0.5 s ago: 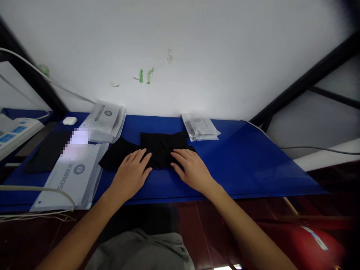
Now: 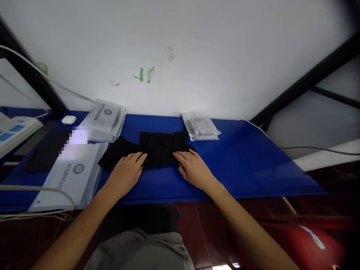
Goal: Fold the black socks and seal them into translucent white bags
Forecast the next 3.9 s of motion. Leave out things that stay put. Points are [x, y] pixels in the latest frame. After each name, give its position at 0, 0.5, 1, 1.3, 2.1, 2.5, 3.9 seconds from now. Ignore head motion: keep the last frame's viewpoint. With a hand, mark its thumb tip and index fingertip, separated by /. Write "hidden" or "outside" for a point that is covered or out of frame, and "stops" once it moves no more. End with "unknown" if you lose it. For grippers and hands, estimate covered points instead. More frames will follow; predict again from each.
left hand: [141, 165]/[147, 155] [146, 162]/[148, 157] [131, 168]/[147, 156] [136, 164]/[142, 157] [149, 157]/[145, 141] [148, 158]/[142, 144] [143, 160]/[142, 149]
right hand: [181, 164]/[171, 154] [177, 160]/[172, 155] [186, 162]/[174, 154] [182, 161]/[174, 157] [169, 160]/[170, 146] [168, 160]/[170, 148] [189, 153]/[192, 154]

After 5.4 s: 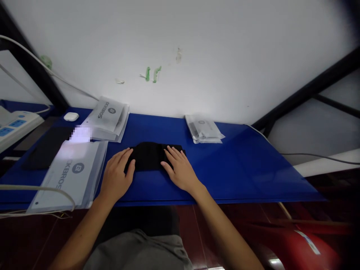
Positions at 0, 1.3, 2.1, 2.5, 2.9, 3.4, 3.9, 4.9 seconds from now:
black sock: [152, 156] [165, 162] [158, 161] [157, 163] [159, 163] [167, 157] stops
left hand: [133, 161]/[134, 149] [132, 161]/[133, 149] [129, 160]/[130, 149] [130, 160]/[131, 149] [131, 160]/[132, 149] [131, 160]/[131, 149] [132, 161]/[133, 150] [118, 163]/[121, 157]
right hand: [161, 162]/[162, 149] [187, 160]/[193, 162] [161, 176]/[159, 161] [155, 172]/[153, 155] [166, 169]/[155, 158] [160, 159]/[165, 144] [170, 164]/[164, 148] [167, 164]/[164, 150]

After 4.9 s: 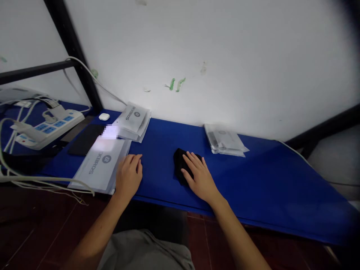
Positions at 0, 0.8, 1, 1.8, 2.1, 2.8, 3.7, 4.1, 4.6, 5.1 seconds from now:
translucent white zip bag: [101, 164] [100, 164] [112, 171] [163, 146] [164, 141] [172, 142] [174, 141] [173, 139] [173, 136] [172, 134]
left hand: [139, 160]/[142, 155] [122, 161]/[124, 160] [134, 167]/[136, 166] [169, 154]/[173, 156] [171, 142]/[173, 144] [174, 151]/[180, 147] [165, 150]/[167, 149] [167, 150]/[171, 144] [165, 145]/[170, 139] [163, 144]/[167, 138]
right hand: [183, 169]/[182, 155] [183, 169]/[182, 155] [183, 169]/[182, 155] [194, 171]/[193, 157] [193, 172]/[192, 157] [190, 152]/[187, 156] [182, 154]/[181, 154] [177, 151]/[174, 146] [177, 146]/[175, 142] [173, 143]/[176, 139]

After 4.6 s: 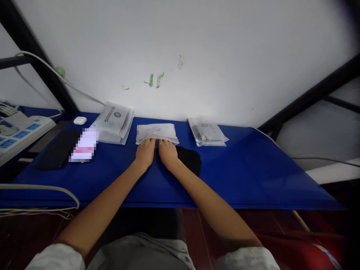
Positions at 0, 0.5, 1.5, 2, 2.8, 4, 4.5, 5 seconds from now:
black sock: [188, 160] [188, 160] [188, 160] [184, 158] [181, 159] [180, 155] [181, 153] [172, 162]
left hand: [149, 144]/[155, 138] [148, 143]/[151, 137] [143, 138]/[143, 140] [143, 139]/[143, 141] [143, 140]/[144, 141] [145, 139]/[145, 141] [144, 139]/[145, 140] [146, 142]/[148, 143]
right hand: [162, 143]/[160, 140] [158, 141]/[161, 137] [155, 145]/[158, 137] [168, 159]/[167, 154] [174, 176]/[177, 155] [188, 162]/[177, 151] [188, 158]/[179, 153] [181, 167]/[168, 162]

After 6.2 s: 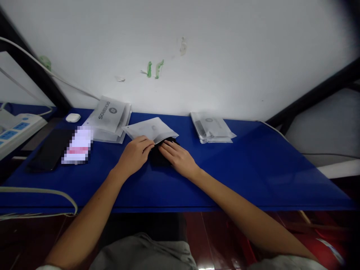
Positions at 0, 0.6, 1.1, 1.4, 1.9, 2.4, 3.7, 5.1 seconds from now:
black sock: [162, 152] [158, 143] [154, 143] [151, 143] [154, 144] [157, 146] [154, 144] [157, 144]
translucent white zip bag: [151, 131] [148, 131] [147, 131] [144, 133] [151, 135] [155, 137] [152, 138] [155, 140]
left hand: [153, 144]/[156, 147] [150, 146]/[153, 145] [147, 148]/[153, 147] [143, 149]/[151, 147] [136, 151]/[144, 149] [137, 152]/[142, 151] [131, 157]/[142, 155] [136, 141]/[142, 141]
right hand: [168, 154]/[157, 149] [164, 145]/[154, 135] unknown

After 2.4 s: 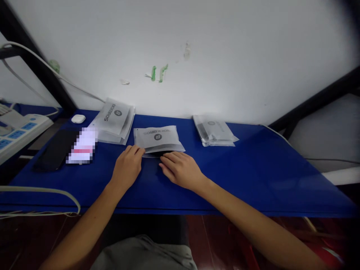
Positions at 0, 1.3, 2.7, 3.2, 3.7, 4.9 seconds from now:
translucent white zip bag: [158, 140] [155, 140] [159, 142] [157, 141] [157, 145] [157, 148]
left hand: [140, 154]/[145, 153] [135, 159]/[145, 156] [140, 143]/[147, 143] [140, 146]/[142, 141] [138, 149]/[143, 149] [139, 154]/[144, 156]
right hand: [161, 164]/[158, 158] [169, 152]/[169, 152] [175, 146]/[172, 147] [174, 145]/[171, 149] [175, 145]/[171, 150] [159, 154]/[156, 156]

